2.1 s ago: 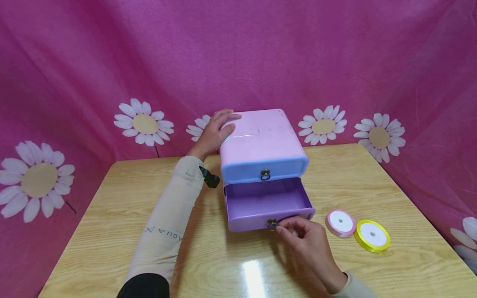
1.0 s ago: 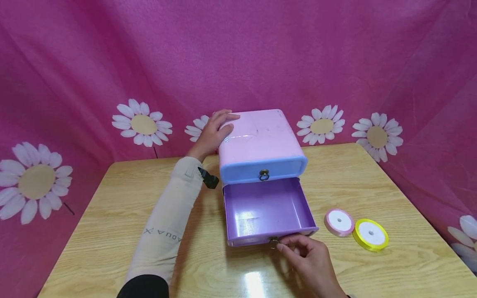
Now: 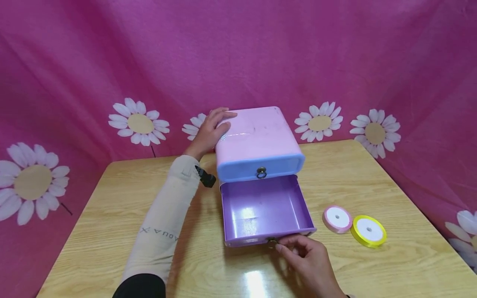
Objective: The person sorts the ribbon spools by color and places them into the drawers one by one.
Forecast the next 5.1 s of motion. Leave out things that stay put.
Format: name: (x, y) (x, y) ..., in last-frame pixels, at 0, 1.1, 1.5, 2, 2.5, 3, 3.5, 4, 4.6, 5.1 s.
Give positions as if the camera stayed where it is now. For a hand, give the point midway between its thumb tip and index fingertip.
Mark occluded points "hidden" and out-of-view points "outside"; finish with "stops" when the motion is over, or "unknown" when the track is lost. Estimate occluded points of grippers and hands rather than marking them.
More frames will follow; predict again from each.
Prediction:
pink ribbon spool: (338, 219) (338, 219) (338, 219) (335, 218) (336, 218) (336, 217) (340, 207) (332, 200) (305, 196) (287, 195)
right hand: (279, 243) (319, 231) (328, 219) (330, 214) (329, 212) (328, 210) (333, 204) (330, 200) (307, 202) (289, 201)

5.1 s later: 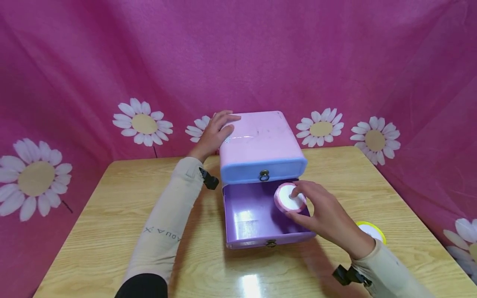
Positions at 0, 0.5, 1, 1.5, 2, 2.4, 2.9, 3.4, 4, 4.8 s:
pink ribbon spool: (290, 198) (279, 200) (271, 203) (265, 205) stops
right hand: (291, 204) (279, 206) (271, 208) (267, 209) (266, 208) (266, 207) (272, 207) (282, 210) (291, 222) (286, 251)

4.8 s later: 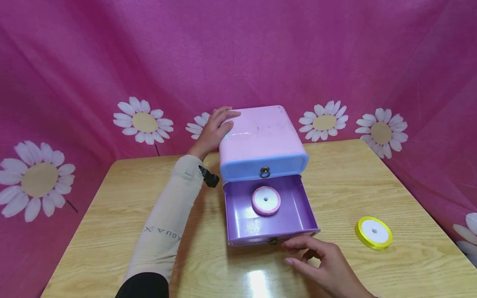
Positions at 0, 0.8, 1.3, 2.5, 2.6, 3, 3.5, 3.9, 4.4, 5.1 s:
purple middle drawer with ring pull: (270, 220) (270, 220) (270, 220) (270, 220) (270, 220) (270, 220) (271, 220) (272, 220) (271, 217) (270, 208)
right hand: (288, 249) (284, 245) (280, 247) (279, 244) (279, 244) (280, 244) (282, 243) (284, 240) (283, 232) (281, 221)

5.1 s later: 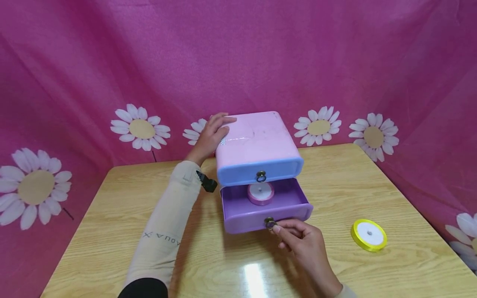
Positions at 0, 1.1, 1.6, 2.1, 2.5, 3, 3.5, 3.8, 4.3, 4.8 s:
purple middle drawer with ring pull: (266, 211) (262, 200) (261, 196) (260, 193) stops
right hand: (277, 224) (271, 207) (270, 201) (267, 197) (268, 196) (265, 195) (266, 197) (267, 202) (265, 207) (263, 207)

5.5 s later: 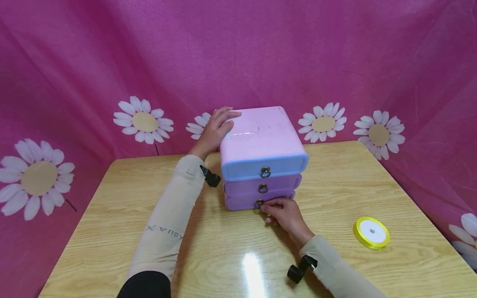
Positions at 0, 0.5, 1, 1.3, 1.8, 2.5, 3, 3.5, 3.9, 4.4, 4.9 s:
purple bottom drawer with ring pull: (259, 202) (259, 202) (260, 204) (262, 205) (262, 209) (264, 214) (265, 219) (265, 222) stops
right hand: (264, 204) (265, 204) (268, 207) (269, 210) (271, 216) (273, 228) (275, 238) (276, 244) (277, 247) (277, 250) (278, 251)

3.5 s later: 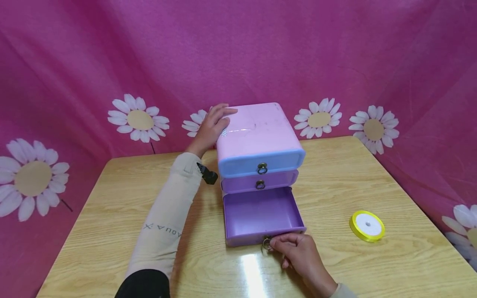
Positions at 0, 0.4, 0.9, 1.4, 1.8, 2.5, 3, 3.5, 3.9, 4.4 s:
right hand: (273, 239) (275, 242) (275, 245) (275, 247) (274, 247) (278, 247) (313, 236) (351, 221) (359, 219) (361, 221)

